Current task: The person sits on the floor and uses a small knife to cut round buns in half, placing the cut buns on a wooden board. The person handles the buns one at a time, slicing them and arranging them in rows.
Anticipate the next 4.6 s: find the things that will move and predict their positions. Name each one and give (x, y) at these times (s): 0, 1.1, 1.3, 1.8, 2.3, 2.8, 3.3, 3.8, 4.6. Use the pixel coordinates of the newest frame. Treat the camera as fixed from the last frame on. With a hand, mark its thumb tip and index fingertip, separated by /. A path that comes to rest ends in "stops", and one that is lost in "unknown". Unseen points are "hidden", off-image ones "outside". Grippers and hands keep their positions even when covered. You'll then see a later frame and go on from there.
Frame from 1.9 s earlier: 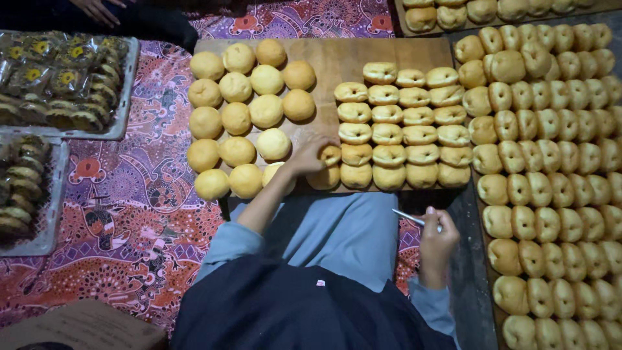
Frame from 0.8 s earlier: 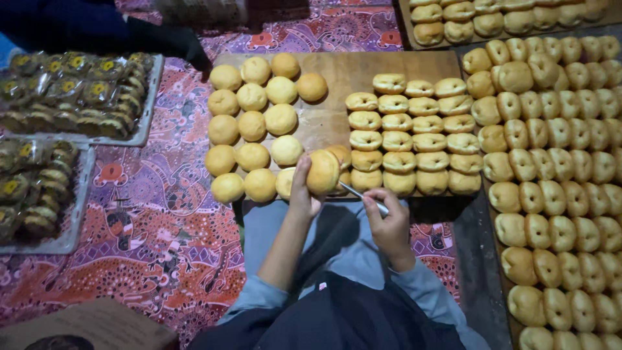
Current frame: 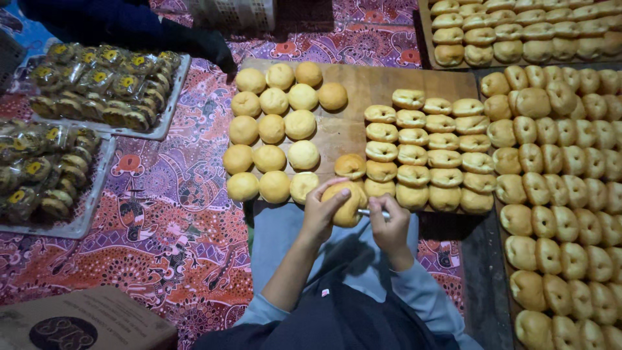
small knife: (370, 213) (374, 216) (375, 218) (375, 219) (373, 221) (388, 204) (419, 216) (423, 215) (388, 218)
golden round bun: (344, 203) (350, 220) (351, 218) (349, 213) (351, 219) (353, 193) (355, 143) stops
golden round bun: (332, 95) (332, 95) (332, 95) (332, 95) (332, 95) (332, 95) (332, 95) (337, 87) (309, 143)
left hand: (349, 194)/(349, 184) (352, 201)/(357, 194) (351, 199)/(354, 192) (346, 197)/(348, 191) (350, 203)/(352, 196) (358, 211)/(359, 178) (350, 152)/(357, 133) (332, 86)/(320, 80) (307, 152)/(293, 137)
right hand: (372, 200)/(372, 208) (362, 206)/(361, 215) (367, 205)/(366, 206) (372, 203)/(371, 209) (366, 204)/(365, 208) (402, 194)/(400, 196) (433, 204)/(428, 215) (436, 204)/(431, 213) (401, 205)/(397, 215)

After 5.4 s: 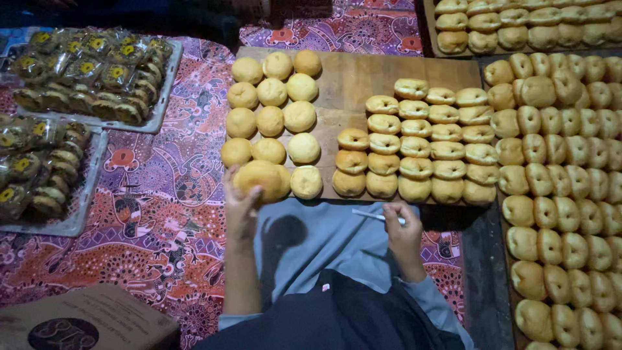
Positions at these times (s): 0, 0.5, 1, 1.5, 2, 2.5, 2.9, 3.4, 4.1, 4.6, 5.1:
small knife: (376, 217) (369, 203) (360, 215) (371, 211) (381, 218) (377, 214) (374, 211) (387, 192) (434, 209) (393, 218) (374, 194)
golden round bun: (258, 181) (324, 195) (331, 207) (344, 220) (352, 224) (359, 214) (356, 216) (369, 187) (361, 108) (353, 116) (353, 116)
pale round bun: (306, 182) (306, 182) (306, 182) (306, 182) (306, 182) (306, 182) (306, 182) (306, 182) (306, 182) (303, 178) (320, 174)
left hand: (259, 188)/(237, 165) (316, 186)/(315, 167) (338, 199)/(337, 186) (351, 202)/(354, 197) (361, 207)/(361, 204) (358, 197)/(361, 194) (350, 195)/(355, 196) (366, 211)/(365, 170) (344, 115)/(350, 101) (317, 190)/(293, 164) (317, 182)/(308, 157)
right hand: (386, 207)/(384, 212) (375, 200)/(376, 203) (366, 204)/(370, 212) (360, 202)/(361, 209) (373, 204)/(372, 212) (377, 196)/(375, 199) (365, 196)/(367, 201) (395, 182)/(394, 184) (453, 199)/(444, 211) (409, 206)/(402, 217) (378, 197)/(379, 192)

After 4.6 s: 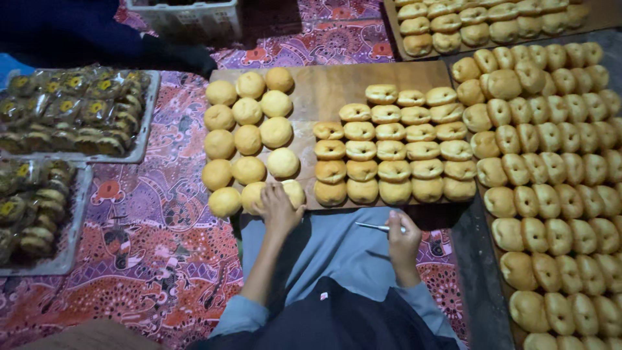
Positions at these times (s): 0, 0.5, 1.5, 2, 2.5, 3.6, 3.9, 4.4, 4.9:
small knife: (379, 227) (356, 206) (344, 235) (342, 234) (341, 230) (401, 230) (394, 226) (361, 211) (341, 225)
pale round bun: (291, 194) (303, 191) (318, 235) (325, 234) (323, 239) (302, 193) stops
pale round bun: (283, 162) (283, 162) (283, 162) (283, 162) (283, 162) (283, 162) (290, 159) (309, 185) (321, 212)
left hand: (304, 206)/(277, 183) (298, 200)/(289, 176) (328, 228)/(329, 213) (322, 215)/(330, 214) (318, 218)/(321, 216) (298, 200)/(310, 186) (285, 161)/(272, 152) (297, 182)/(298, 167) (317, 201)/(315, 188)
right hand: (393, 213)/(388, 225) (360, 209)/(360, 204) (333, 225)/(339, 230) (344, 221)/(346, 226) (330, 217)/(334, 224) (411, 216)/(409, 227) (405, 213)/(402, 223) (364, 213)/(365, 210) (339, 214)/(345, 218)

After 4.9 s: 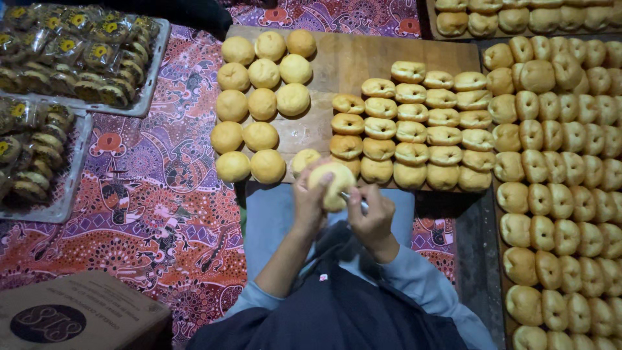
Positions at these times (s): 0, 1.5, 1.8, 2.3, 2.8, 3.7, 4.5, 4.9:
small knife: (354, 200) (352, 194) (360, 200) (358, 195) (356, 190) (368, 218) (338, 179) (335, 193)
pale round bun: (332, 186) (332, 193) (336, 202) (335, 202) (311, 169) (310, 141) stops
pale round bun: (293, 99) (293, 99) (293, 99) (293, 99) (293, 99) (305, 94) (300, 169) (303, 182)
left hand: (330, 174)/(328, 161) (332, 180)/(333, 171) (331, 185)/(333, 179) (330, 188)/(332, 181) (311, 188)/(312, 157) (301, 95)/(286, 82) (282, 160)/(294, 154) (305, 174)/(304, 156)
right hand: (352, 189)/(358, 194) (355, 182)/(355, 187) (349, 186)/(347, 193) (351, 185)/(351, 191) (371, 180)/(368, 180) (382, 208)/(379, 217) (346, 183)/(345, 180) (342, 187)/(345, 192)

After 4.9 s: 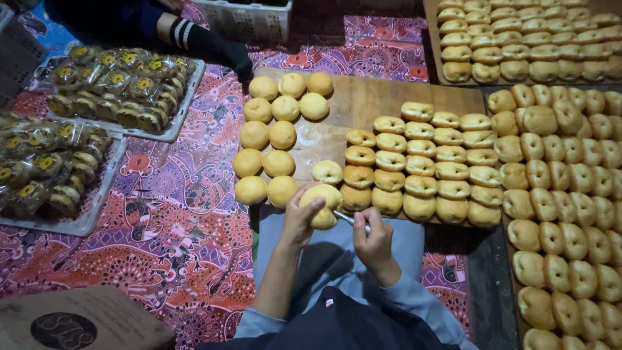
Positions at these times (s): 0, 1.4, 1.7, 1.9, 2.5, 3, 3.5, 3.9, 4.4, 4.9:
small knife: (350, 220) (370, 224) (382, 224) (377, 230) (371, 224) (368, 220) (376, 217) (412, 231) (413, 251) (401, 253)
pale round bun: (322, 205) (341, 221) (351, 217) (348, 216) (344, 219) (344, 221) (355, 223) (329, 167) (332, 152) (329, 156)
left hand: (323, 200)/(323, 183) (349, 207)/(351, 196) (358, 206)/(359, 194) (349, 201)/(352, 192) (346, 204)/(348, 196) (341, 199)/(347, 194) (369, 246)/(350, 207) (328, 176)/(325, 158) (323, 152)/(332, 141) (321, 111)/(305, 99)
right hand: (357, 214)/(360, 220) (364, 211)/(362, 219) (373, 208)/(372, 216) (371, 211)/(371, 218) (367, 210)/(364, 216) (362, 206)/(359, 212) (368, 205)/(370, 211) (430, 218)/(424, 227) (426, 236)/(426, 250) (414, 238)/(413, 252)

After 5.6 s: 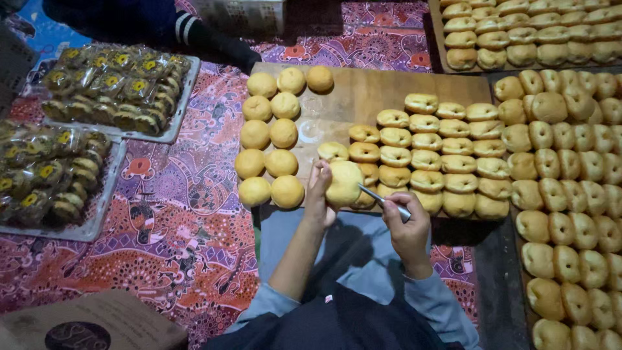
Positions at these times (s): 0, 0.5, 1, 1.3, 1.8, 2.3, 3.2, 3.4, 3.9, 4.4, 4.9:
small knife: (382, 200) (378, 222) (384, 214) (374, 215) (378, 206) (433, 213) (422, 206) (406, 198) (376, 177) (380, 207) (380, 208)
pale round bun: (342, 183) (353, 215) (356, 213) (349, 220) (353, 205) (328, 142) (332, 131) stops
golden round bun: (320, 79) (320, 79) (320, 79) (320, 79) (320, 79) (320, 79) (321, 63) (341, 73) (347, 153) (351, 194) (348, 198)
left hand: (325, 169)/(327, 164) (355, 197)/(357, 191) (341, 197)/(349, 192) (339, 195)/(349, 194) (369, 218)/(350, 191) (327, 149)/(327, 131) (324, 72)/(305, 56) (345, 85)/(331, 72) (329, 145)/(339, 137) (358, 185)/(360, 175) (354, 186)/(355, 178)
right hand: (387, 202)/(388, 200) (376, 208)/(378, 213) (378, 197)/(378, 206) (359, 204)/(362, 215) (369, 192)/(371, 198) (451, 202)/(445, 212) (434, 196)/(430, 205) (414, 192)/(413, 195) (381, 180)/(382, 175) (376, 194)/(376, 200) (388, 200)/(386, 199)

